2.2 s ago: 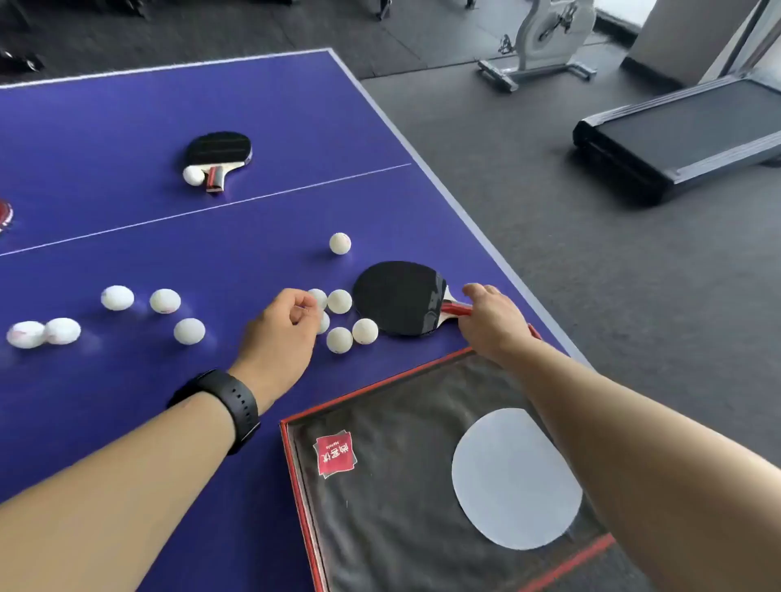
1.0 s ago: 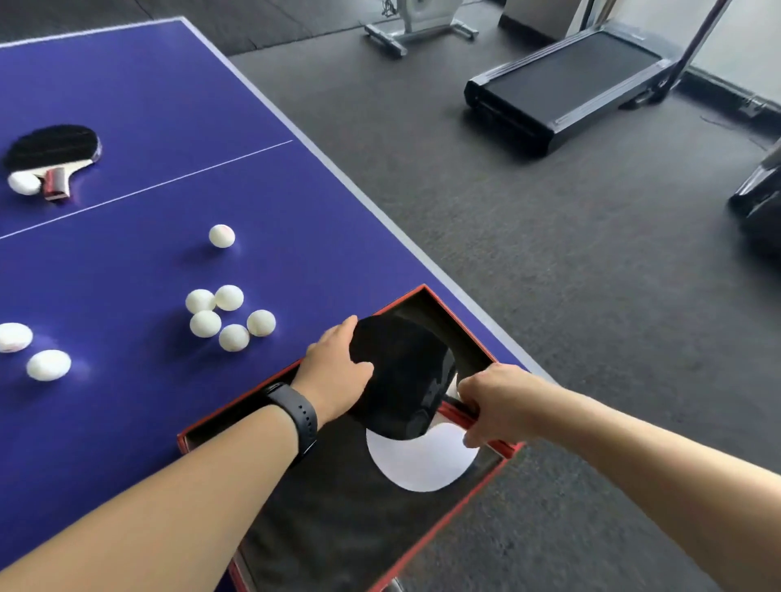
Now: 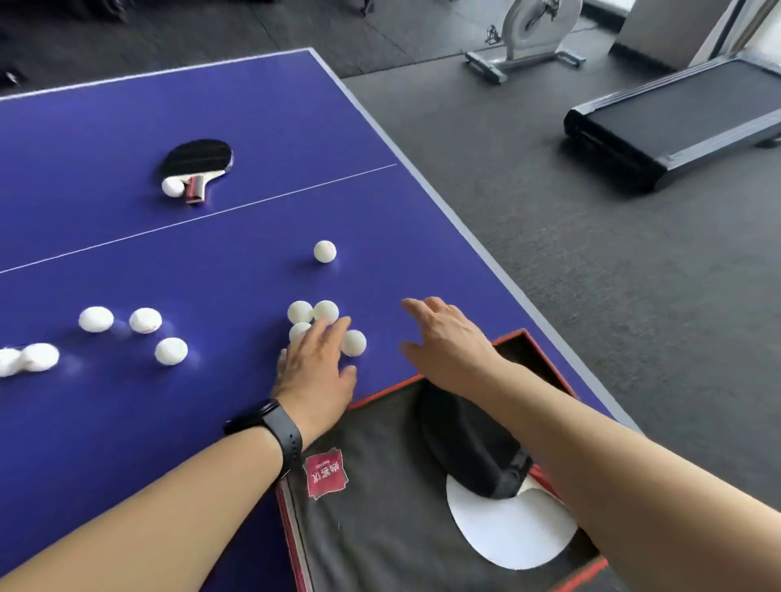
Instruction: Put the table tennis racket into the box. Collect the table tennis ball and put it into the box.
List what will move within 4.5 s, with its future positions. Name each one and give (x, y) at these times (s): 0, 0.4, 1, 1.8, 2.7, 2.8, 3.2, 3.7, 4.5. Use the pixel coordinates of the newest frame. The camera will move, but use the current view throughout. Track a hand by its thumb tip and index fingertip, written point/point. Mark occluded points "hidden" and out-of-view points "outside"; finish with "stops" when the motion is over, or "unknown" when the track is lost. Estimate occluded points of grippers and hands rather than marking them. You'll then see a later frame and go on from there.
handful of white balls: (301, 323) (301, 323) (301, 323) (298, 326) (285, 289) (286, 297) (305, 375) (329, 480) (336, 521)
handful of white balls: (334, 314) (334, 314) (324, 300) (339, 254) (319, 291) (322, 298) (336, 445) (363, 519) (380, 539)
left hand: (351, 364)/(347, 316) (228, 389)/(217, 348) (243, 383)/(237, 335) (323, 339)/(308, 298) (288, 298)/(282, 278) (289, 307)/(277, 290) (308, 393)/(295, 366) (329, 505)/(311, 466) (325, 552)/(332, 493)
right hand: (400, 336)/(402, 293) (326, 348)/(325, 310) (278, 370)/(288, 311) (341, 268)/(317, 210) (331, 304)/(304, 299) (331, 316)/(304, 310) (332, 480)/(318, 428) (347, 561)/(359, 512) (336, 509)/(365, 445)

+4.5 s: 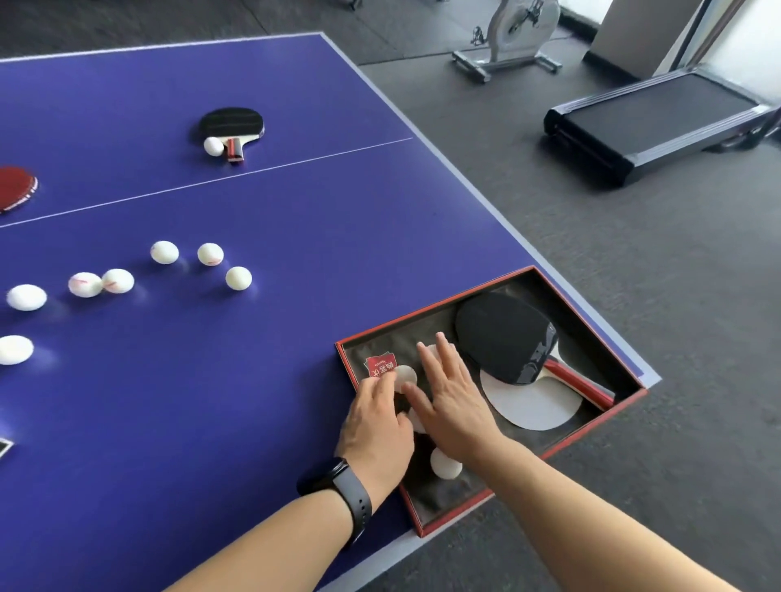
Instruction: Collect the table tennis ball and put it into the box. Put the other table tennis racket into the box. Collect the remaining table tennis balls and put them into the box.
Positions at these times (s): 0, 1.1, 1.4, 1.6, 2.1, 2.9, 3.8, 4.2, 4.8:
black racket with black and grey handle: (4, 448) (4, 448) outside outside (228, 392) (521, 331) stops
pair of white balls: outside outside outside outside outside outside outside outside (19, 366)
left hand: (403, 406)/(403, 367) outside outside outside (138, 365)/(138, 344) (489, 296)/(494, 273) (263, 283)/(252, 234) outside (41, 368)/(29, 342)
right hand: (406, 380)/(421, 340) outside outside outside (317, 323)/(325, 315) (606, 340)/(606, 338) (417, 285)/(440, 252) (195, 288)/(216, 244) (217, 275)/(224, 270)

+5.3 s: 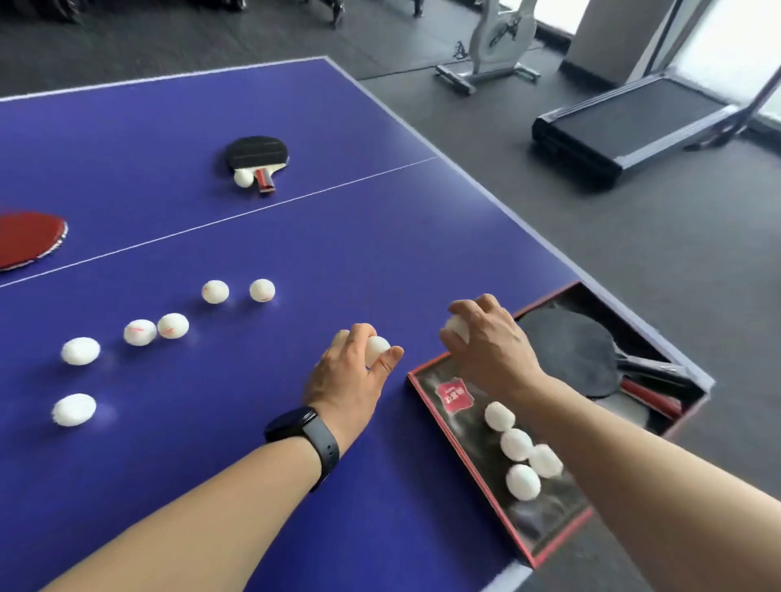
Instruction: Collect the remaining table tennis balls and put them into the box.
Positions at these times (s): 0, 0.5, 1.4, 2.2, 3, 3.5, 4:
pair of white balls: (366, 349) (471, 382) (458, 384) stops
white ball: (458, 328) (530, 384) hidden hidden hidden hidden hidden
pair of white balls: (77, 381) (77, 381) (77, 381) (75, 348) (392, 342) (526, 427) (509, 422)
pair of white balls: (239, 290) (239, 290) (239, 290) (226, 291) (438, 289) (583, 406) (576, 426)
left hand: (399, 345)/(375, 341) (488, 382)/(465, 367) (245, 352)/(221, 309) (106, 365)/(89, 334) (409, 352)/(399, 319) (536, 445)/(538, 410) (527, 427)/(506, 388)
right hand: (448, 327)/(452, 307) (531, 380)/(525, 360) (378, 308)/(387, 293) (202, 310)/(191, 278) (430, 307)/(433, 279) (580, 411)/(591, 388) (582, 436)/(590, 427)

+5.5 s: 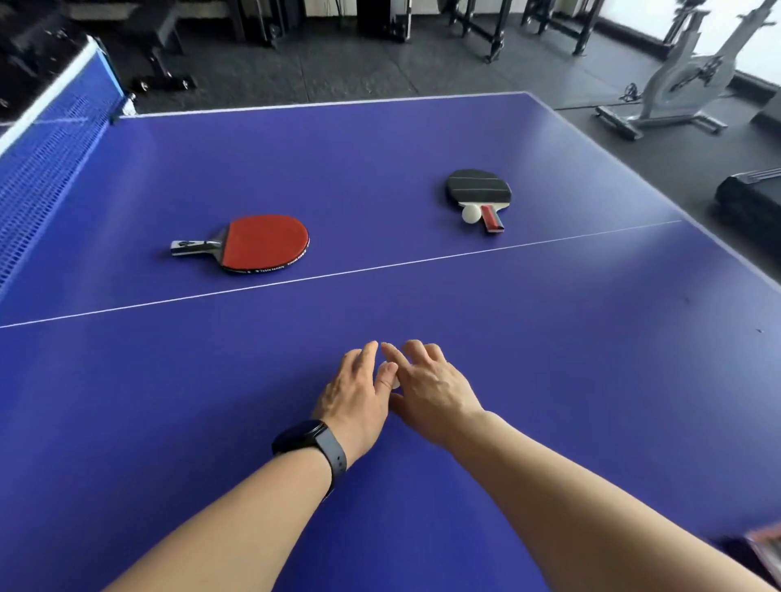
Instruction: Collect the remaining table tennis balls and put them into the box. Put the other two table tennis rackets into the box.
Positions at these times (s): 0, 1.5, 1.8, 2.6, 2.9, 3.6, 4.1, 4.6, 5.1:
red racket with dark handle: (260, 243) (260, 243) (260, 243) (260, 243) (257, 250) (319, 245) (571, 291) outside outside
striped black racket with short red handle: (480, 193) (480, 193) (480, 193) (480, 193) (479, 190) (489, 210) (713, 317) outside outside
left hand: (391, 360)/(373, 337) outside/(742, 459) (490, 363)/(459, 317) (191, 271)/(196, 225) (198, 270)/(205, 242) (274, 276)/(269, 267) (525, 315)/(517, 302) outside outside
right hand: (382, 390)/(386, 340) outside (629, 355)/(656, 298) (455, 231)/(464, 194) (463, 223)/(463, 218) (502, 238)/(520, 250) outside outside outside

